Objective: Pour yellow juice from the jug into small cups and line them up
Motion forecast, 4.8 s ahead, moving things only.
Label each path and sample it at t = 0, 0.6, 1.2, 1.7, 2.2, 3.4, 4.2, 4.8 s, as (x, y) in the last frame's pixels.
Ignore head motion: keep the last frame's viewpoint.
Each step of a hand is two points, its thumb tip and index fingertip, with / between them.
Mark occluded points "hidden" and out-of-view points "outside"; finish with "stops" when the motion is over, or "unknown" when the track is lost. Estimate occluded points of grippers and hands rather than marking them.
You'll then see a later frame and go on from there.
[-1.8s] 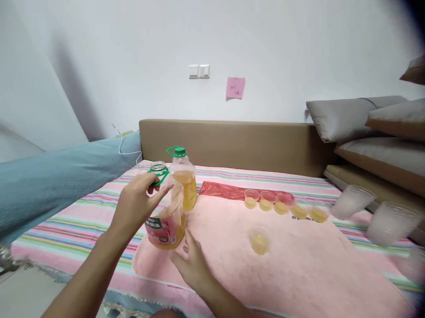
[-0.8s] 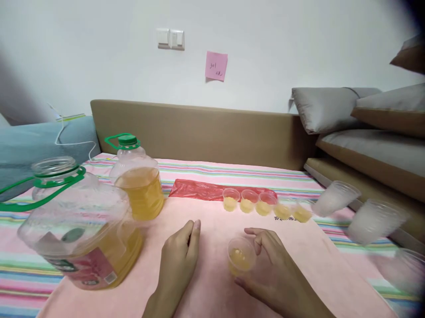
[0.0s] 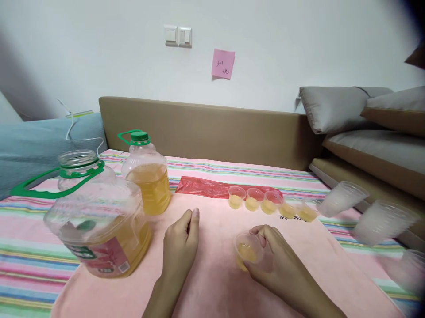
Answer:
small clear cup of juice: (248, 252) (216, 203) (214, 199) (215, 198) stops
short stack of clear plastic cups: (405, 269) (405, 269) (405, 269) (405, 269) (405, 269) (405, 269) (417, 268) (381, 240)
left hand: (197, 212)/(189, 234) (183, 205)/(179, 229) (182, 202)/(177, 225) (181, 202)/(177, 225) (222, 232)/(217, 254) (258, 293)/(255, 306) (263, 296)/(257, 310) (262, 290)/(253, 304)
right hand: (251, 252)/(258, 246) (219, 205)/(225, 194) (215, 199)/(220, 190) (213, 200)/(219, 189) (271, 239)/(279, 265) (362, 258)/(372, 277) (396, 253)/outside (364, 246)/outside

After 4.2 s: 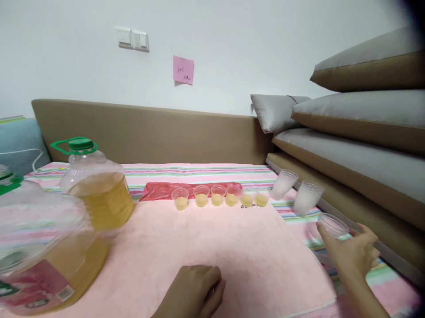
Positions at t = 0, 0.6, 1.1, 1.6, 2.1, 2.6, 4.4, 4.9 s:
short stack of clear plastic cups: (329, 229) (298, 213) (212, 240) (208, 245) (203, 246) (211, 241) (318, 231) (318, 231)
left hand: (218, 284)/(212, 298) (217, 278)/(209, 293) (207, 271)/(183, 231) (211, 263)/(194, 234) (208, 259)/(192, 233) (201, 253)/(181, 233) (196, 257)/(184, 231) (201, 259)/(189, 231)
right hand: (316, 221)/(361, 223) (287, 220)/(329, 207) (216, 250)/(230, 225) (217, 254)/(224, 235) (214, 255)/(219, 236) (217, 248)/(222, 228) (312, 222)/(349, 227) (247, 241)/(252, 223)

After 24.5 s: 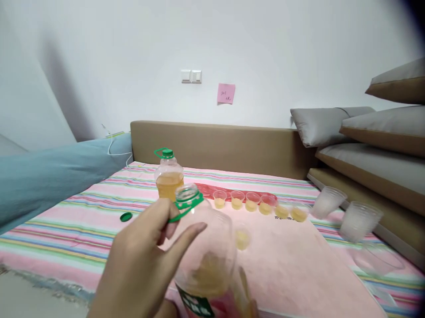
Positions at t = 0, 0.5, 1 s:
open juice jug with pink label: (206, 261) (152, 215) (148, 211)
left hand: (195, 220)/(171, 241) (150, 183)/(125, 192) (148, 183)/(133, 189)

